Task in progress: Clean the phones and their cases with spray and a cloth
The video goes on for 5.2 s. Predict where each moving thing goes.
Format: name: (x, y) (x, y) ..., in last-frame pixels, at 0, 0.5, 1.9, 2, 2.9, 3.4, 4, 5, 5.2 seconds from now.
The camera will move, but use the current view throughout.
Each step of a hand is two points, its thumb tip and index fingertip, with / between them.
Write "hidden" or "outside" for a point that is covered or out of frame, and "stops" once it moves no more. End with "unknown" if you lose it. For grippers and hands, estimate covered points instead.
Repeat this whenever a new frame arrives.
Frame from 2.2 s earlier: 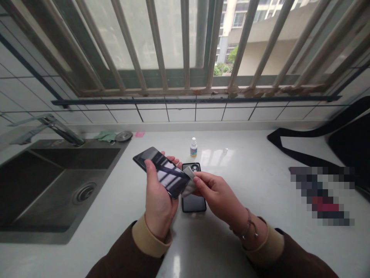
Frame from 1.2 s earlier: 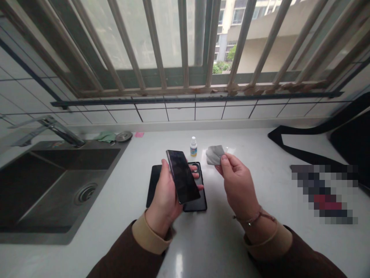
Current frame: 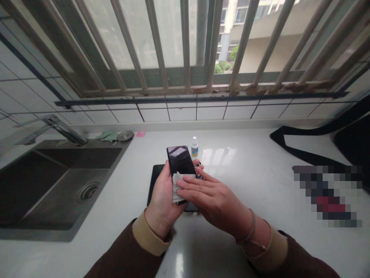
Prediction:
dark gray smartphone with barcode sticker: (182, 170) (200, 191) (180, 174) (182, 177) (193, 199) (184, 186) (164, 174) (161, 174) (166, 175)
small gray cleaning cloth: (180, 186) (193, 166) (177, 194) (171, 201) (193, 166) (190, 169) (177, 183) (190, 188) (211, 166)
left hand: (173, 161)/(196, 161) (190, 167)/(203, 161) (173, 158)/(187, 163) (173, 159)/(190, 167) (189, 165)/(206, 165) (177, 159)/(191, 156) (150, 161)/(163, 152) (142, 158)/(154, 155) (149, 154)/(160, 154)
right hand: (193, 197)/(177, 196) (203, 178)/(189, 169) (196, 199)/(178, 194) (192, 206)/(174, 204) (201, 180)/(187, 173) (201, 182)/(185, 176) (193, 195)/(177, 192) (198, 187)/(189, 187) (216, 160)/(209, 161)

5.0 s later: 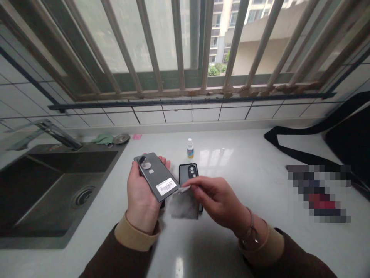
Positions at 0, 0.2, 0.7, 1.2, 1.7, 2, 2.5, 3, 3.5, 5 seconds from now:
dark gray smartphone with barcode sticker: (157, 176) (161, 177) (170, 182) (191, 191) (201, 184) (198, 188) (195, 186) (194, 188) (191, 194) (184, 166)
black phone case: (189, 182) (189, 182) (189, 182) (188, 186) (187, 189) (185, 190) (193, 189) (194, 189) (191, 194) (184, 167)
small gray cleaning cloth: (184, 190) (206, 168) (216, 167) stops
left hand: (137, 161)/(149, 157) (144, 156)/(156, 156) (169, 157)/(168, 157) (189, 166)/(193, 165) (186, 181)/(187, 174) (183, 183)/(187, 174) (188, 183)/(187, 169) (187, 168)/(190, 172) (188, 169)/(191, 170) (170, 159)/(172, 160)
right hand: (193, 189)/(184, 189) (211, 161)/(205, 162) (196, 173)/(189, 171) (192, 172)/(187, 171) (200, 166)/(201, 166) (197, 170)/(201, 166) (197, 173)/(198, 168) (199, 173)/(194, 170) (204, 163)/(200, 181) (208, 162)/(207, 194)

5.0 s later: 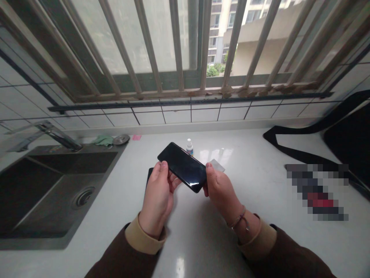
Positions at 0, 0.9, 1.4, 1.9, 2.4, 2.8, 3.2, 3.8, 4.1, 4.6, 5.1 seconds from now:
dark gray smartphone with barcode sticker: (183, 167) (189, 182) (195, 185) (194, 189) stops
black phone case: (183, 168) (189, 182) (195, 185) (194, 189) hidden hidden hidden hidden hidden hidden hidden
black smartphone in clear case: (149, 176) (149, 176) (158, 177) (168, 182) (183, 178) (192, 184) (187, 195) (177, 180) (174, 173) (174, 171) (172, 176)
left hand: (169, 160)/(171, 161) (179, 163)/(182, 168) (169, 180)/(154, 163) (176, 178)/(166, 166) (191, 180)/(184, 167) (198, 184)/(192, 172) (184, 163)/(191, 171) (162, 156)/(168, 160) (148, 158)/(164, 155) (154, 156)/(171, 153) (179, 165)/(166, 158)
right hand: (207, 162)/(207, 194) (194, 171)/(191, 170) (195, 175)/(196, 169) (195, 180)/(203, 165) (199, 172)/(198, 172) (198, 167)/(200, 180) (194, 172)/(192, 184) (186, 181)/(191, 196) (189, 176)/(188, 192) (179, 194)/(186, 183) (179, 206)/(179, 186)

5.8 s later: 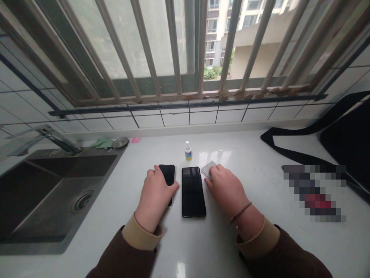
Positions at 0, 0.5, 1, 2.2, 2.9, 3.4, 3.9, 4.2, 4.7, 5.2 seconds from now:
small gray cleaning cloth: (209, 169) (207, 166) (205, 161) stops
small clear spray bottle cap: (220, 153) (220, 153) (217, 149) (188, 144) stops
left hand: (174, 181)/(160, 168) (173, 182)/(163, 177) (173, 182)/(163, 177) (175, 181)/(164, 179) (175, 181)/(163, 178) (175, 179)/(162, 177) (156, 160)/(149, 175) (161, 163)/(152, 178) stops
right hand: (209, 178)/(212, 177) (215, 172)/(212, 175) (216, 153)/(215, 152) (186, 149)/(186, 147) (200, 148)/(197, 149) (223, 167)/(220, 167) stops

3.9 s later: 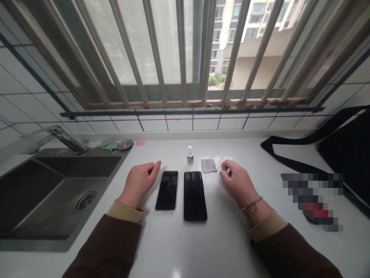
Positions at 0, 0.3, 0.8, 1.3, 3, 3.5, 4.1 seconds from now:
left hand: (162, 162)/(154, 177) (166, 166)/(157, 179) (166, 166)/(157, 179) (166, 167)/(158, 179) (170, 169)/(165, 178) (169, 168)/(164, 178) (165, 167)/(158, 179)
right hand: (226, 172)/(226, 173) (224, 171)/(223, 174) (224, 173)/(226, 173) (224, 172)/(224, 175) (306, 226)/(317, 209) (302, 223)/(313, 211) (303, 221)/(315, 212)

